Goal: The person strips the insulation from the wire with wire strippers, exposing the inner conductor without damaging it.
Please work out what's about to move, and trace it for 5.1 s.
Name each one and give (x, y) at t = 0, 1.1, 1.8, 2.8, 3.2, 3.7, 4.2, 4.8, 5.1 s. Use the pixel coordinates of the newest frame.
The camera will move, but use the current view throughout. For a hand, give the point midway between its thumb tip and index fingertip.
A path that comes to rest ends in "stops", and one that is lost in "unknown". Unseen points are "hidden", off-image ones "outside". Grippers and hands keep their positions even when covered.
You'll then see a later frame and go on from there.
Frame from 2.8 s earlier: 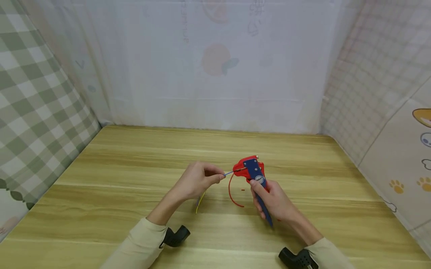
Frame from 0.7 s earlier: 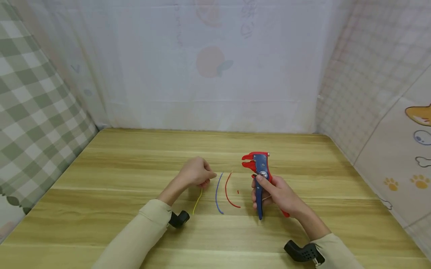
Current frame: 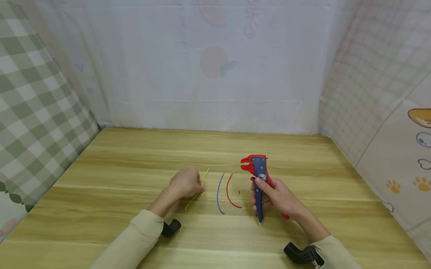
yellow wire: (200, 190) (206, 176) (212, 174) stops
left hand: (200, 191) (212, 177) (218, 174) stops

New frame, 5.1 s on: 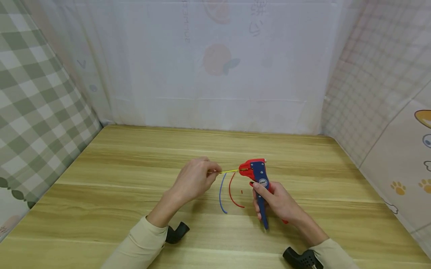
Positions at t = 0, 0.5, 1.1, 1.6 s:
yellow wire: (219, 173) (219, 174) (218, 175) (207, 181)
left hand: (224, 175) (224, 177) (222, 177) (214, 180)
right hand: (258, 193) (260, 191) (259, 192) (266, 182)

